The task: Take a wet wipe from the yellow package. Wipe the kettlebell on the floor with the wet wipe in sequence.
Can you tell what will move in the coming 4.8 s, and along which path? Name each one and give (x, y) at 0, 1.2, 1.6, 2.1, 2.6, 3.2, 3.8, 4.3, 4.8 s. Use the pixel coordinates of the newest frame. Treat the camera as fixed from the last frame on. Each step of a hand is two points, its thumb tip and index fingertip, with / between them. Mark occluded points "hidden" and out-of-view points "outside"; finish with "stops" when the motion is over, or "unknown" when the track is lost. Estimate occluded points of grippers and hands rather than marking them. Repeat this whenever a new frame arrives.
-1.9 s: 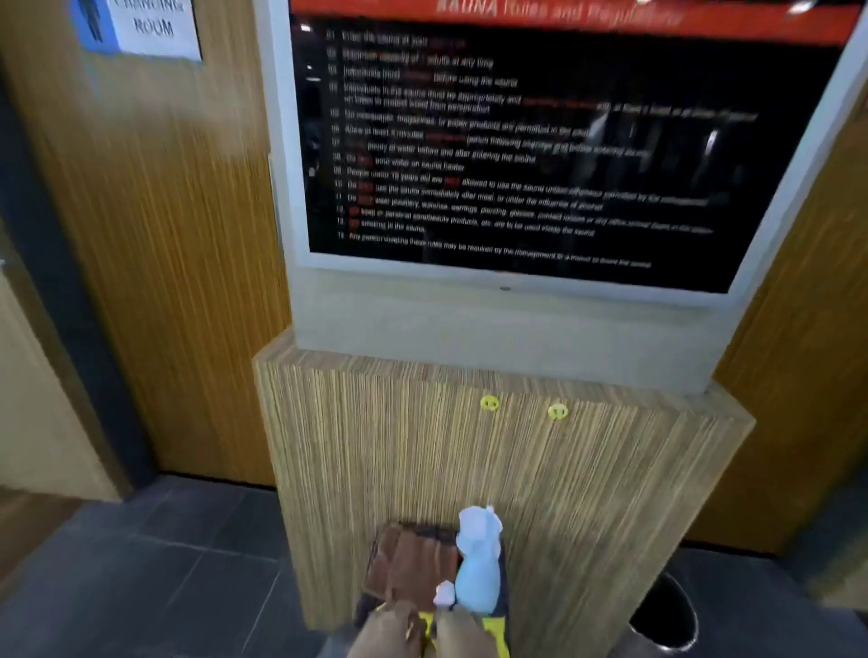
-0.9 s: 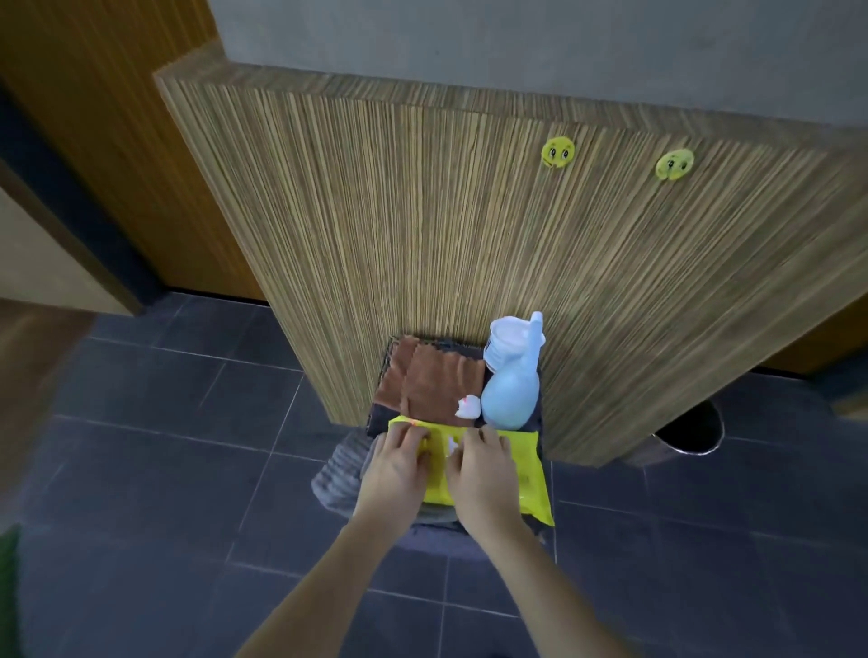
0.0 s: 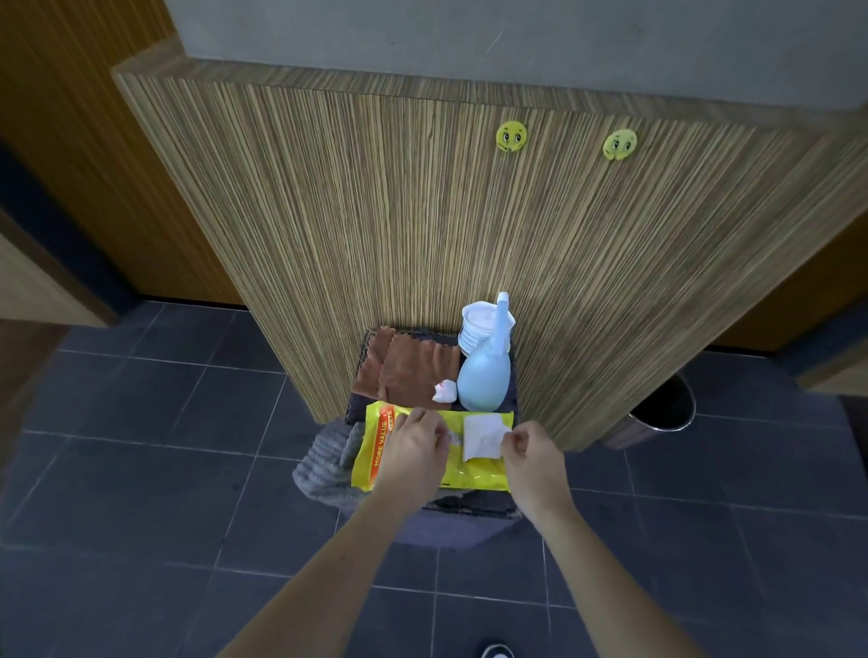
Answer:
white wet wipe: (452, 437) (408, 381) (588, 374) hidden hidden hidden hidden outside outside
yellow wet wipe package: (437, 449) (445, 450) (487, 466) hidden hidden hidden hidden hidden hidden
left hand: (441, 432)/(440, 437) (393, 350)/(394, 357) (609, 327)/(608, 342) unknown
right hand: (512, 435)/(510, 447) (418, 462)/(437, 416) (632, 428)/(639, 380) unknown

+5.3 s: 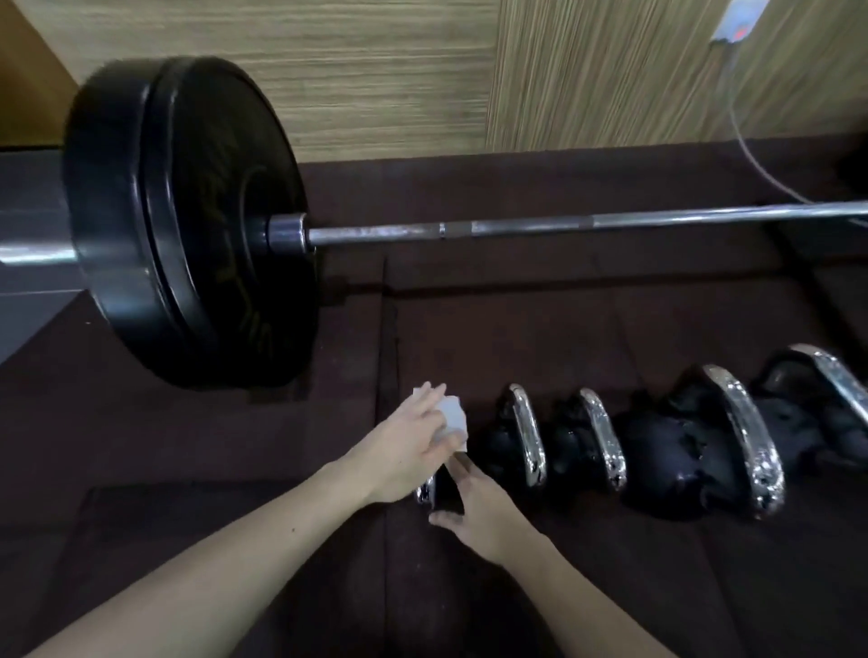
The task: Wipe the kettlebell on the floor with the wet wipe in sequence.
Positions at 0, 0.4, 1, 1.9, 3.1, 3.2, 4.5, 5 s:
white wet wipe: (450, 418) (448, 413) (428, 425) (441, 408) (435, 493) (433, 496) (441, 420) (445, 455)
left hand: (458, 432)/(446, 451) (438, 405)/(435, 392) (443, 447)/(420, 403) (438, 396)/(444, 392) (423, 509)/(435, 480) (424, 508)/(433, 477) (443, 417)/(450, 411) (437, 480)/(454, 452)
right hand: (428, 512)/(442, 439) (438, 492)/(442, 428) stops

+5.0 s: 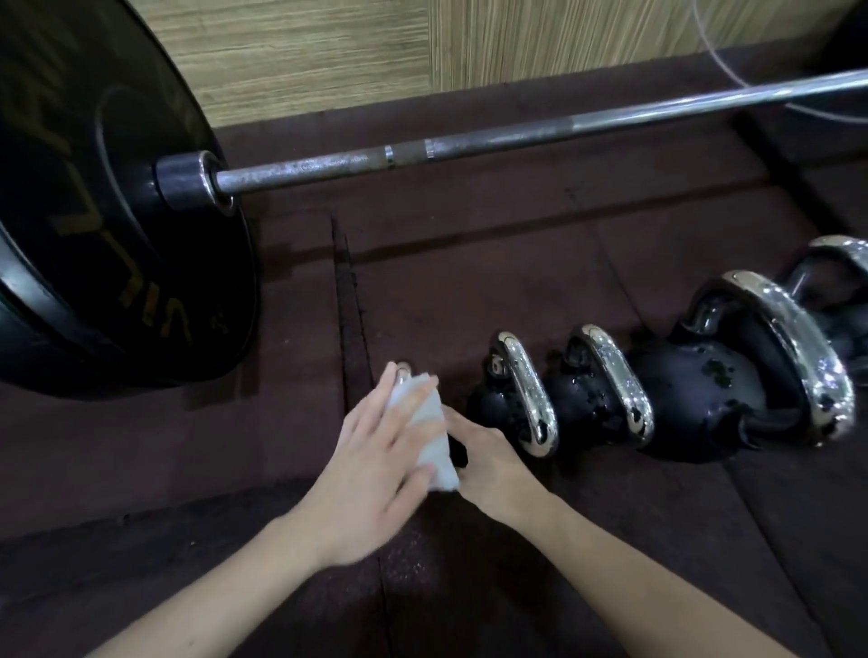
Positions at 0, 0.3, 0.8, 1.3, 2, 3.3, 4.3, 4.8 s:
white wet wipe: (431, 431) (430, 460) (474, 307) (544, 365) (540, 364) (549, 452) (560, 418) (558, 467)
left hand: (426, 464)/(443, 427) (425, 477)/(435, 451) (450, 290)/(455, 325) (536, 346)/(535, 345) (528, 343)/(522, 364) (540, 455)/(544, 434) (549, 387)/(539, 386) (543, 462)/(541, 440)
right hand: (437, 476)/(424, 403) (433, 473)/(427, 403) (524, 546)/(510, 449) (525, 511)/(545, 397) (520, 504)/(529, 399) (525, 504)/(526, 400) (525, 500)/(524, 406) (524, 501)/(527, 400)

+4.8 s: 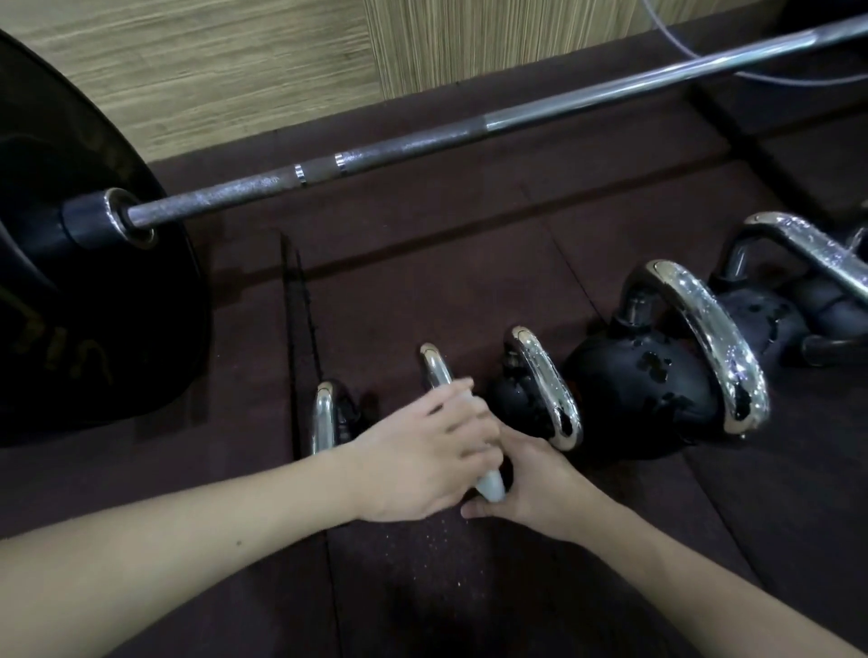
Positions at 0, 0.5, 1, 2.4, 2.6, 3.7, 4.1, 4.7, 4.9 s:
white wet wipe: (490, 479) (463, 361) (469, 394) (562, 340) (546, 367) (573, 442) (575, 437) (574, 443) (573, 436)
left hand: (472, 475)/(475, 451) (463, 367)/(454, 370) (467, 387)/(458, 383) (545, 328)/(555, 321) (542, 328)/(546, 346) (572, 435)/(565, 415) (577, 434)/(567, 417) (565, 437)/(561, 421) (560, 367)/(534, 376)
right hand: (460, 516)/(467, 408) (463, 513)/(468, 402) (461, 513)/(470, 400) (531, 497)/(570, 396) (518, 478)/(560, 378) (530, 492)/(551, 380) stops

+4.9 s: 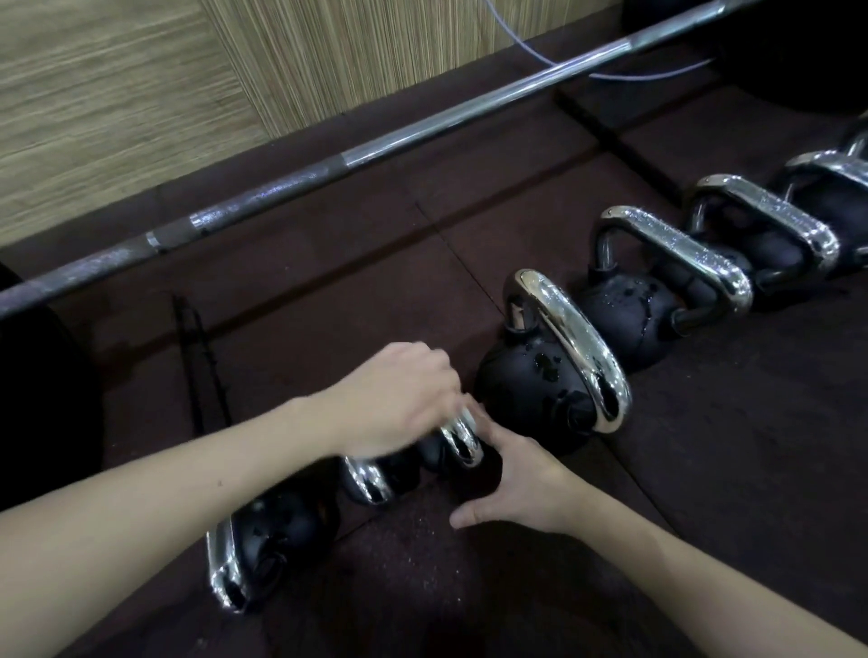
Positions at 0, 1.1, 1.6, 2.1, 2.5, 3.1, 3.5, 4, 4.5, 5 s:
white wet wipe: (478, 454) (473, 417) (431, 337) (464, 421) (440, 363) (424, 338) (475, 419) (462, 408) (451, 363) (463, 395)
left hand: (453, 389)/(434, 401) (492, 503)/(472, 439) (405, 353)/(406, 346) (469, 446)/(453, 384) (431, 371)/(402, 338) (425, 360)/(404, 339) (486, 450)/(464, 385) (474, 443)/(472, 396) (414, 345)/(426, 342) (459, 388)/(448, 354)
right hand: (451, 522)/(461, 397) (466, 503)/(457, 428) (447, 528)/(458, 401) (456, 519)/(453, 411) (455, 540)/(456, 404) (452, 521)/(463, 394) (457, 518)/(456, 424) (455, 509)/(461, 399) (454, 522)/(464, 395) (457, 516)/(456, 415)

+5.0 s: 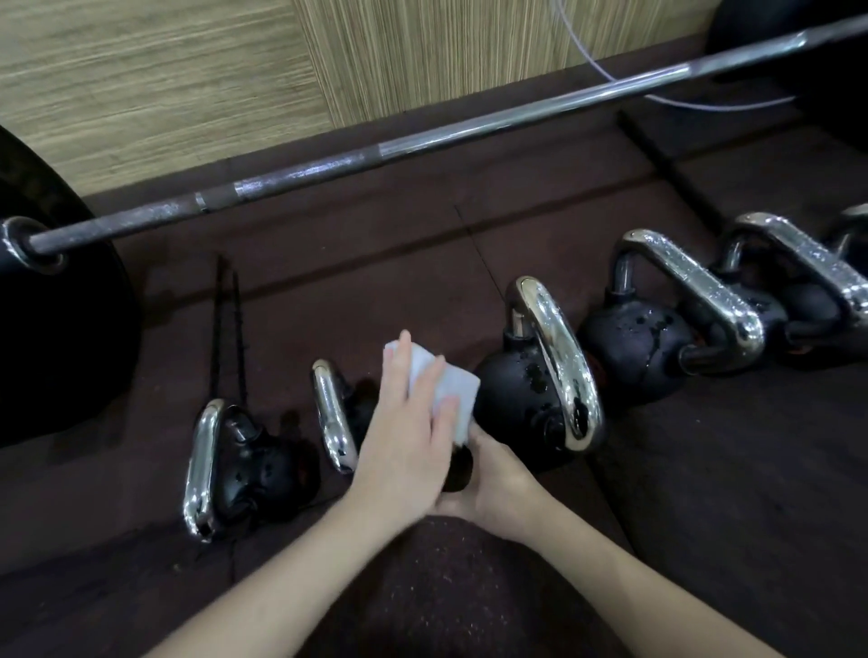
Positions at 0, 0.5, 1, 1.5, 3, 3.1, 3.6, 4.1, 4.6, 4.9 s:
white wet wipe: (445, 388) (452, 437) (430, 340) (564, 285) (564, 300) (568, 299) (586, 376) (596, 425) (558, 281) (572, 300)
left hand: (441, 379)/(440, 347) (455, 481)/(468, 426) (398, 329)/(412, 330) (550, 257)/(576, 292) (550, 258)/(555, 301) (562, 266)/(556, 308) (585, 354)/(572, 348) (604, 448)/(593, 397) (524, 238)/(554, 288) (569, 279)/(572, 317)
right hand: (418, 503)/(441, 409) (439, 483)/(444, 425) (478, 505)/(489, 463) (521, 470)/(570, 348) (524, 467)/(571, 350) (523, 467)/(570, 351) (527, 458)/(571, 351) (525, 447)/(568, 357) (526, 464)/(573, 349) (525, 464)/(573, 349)

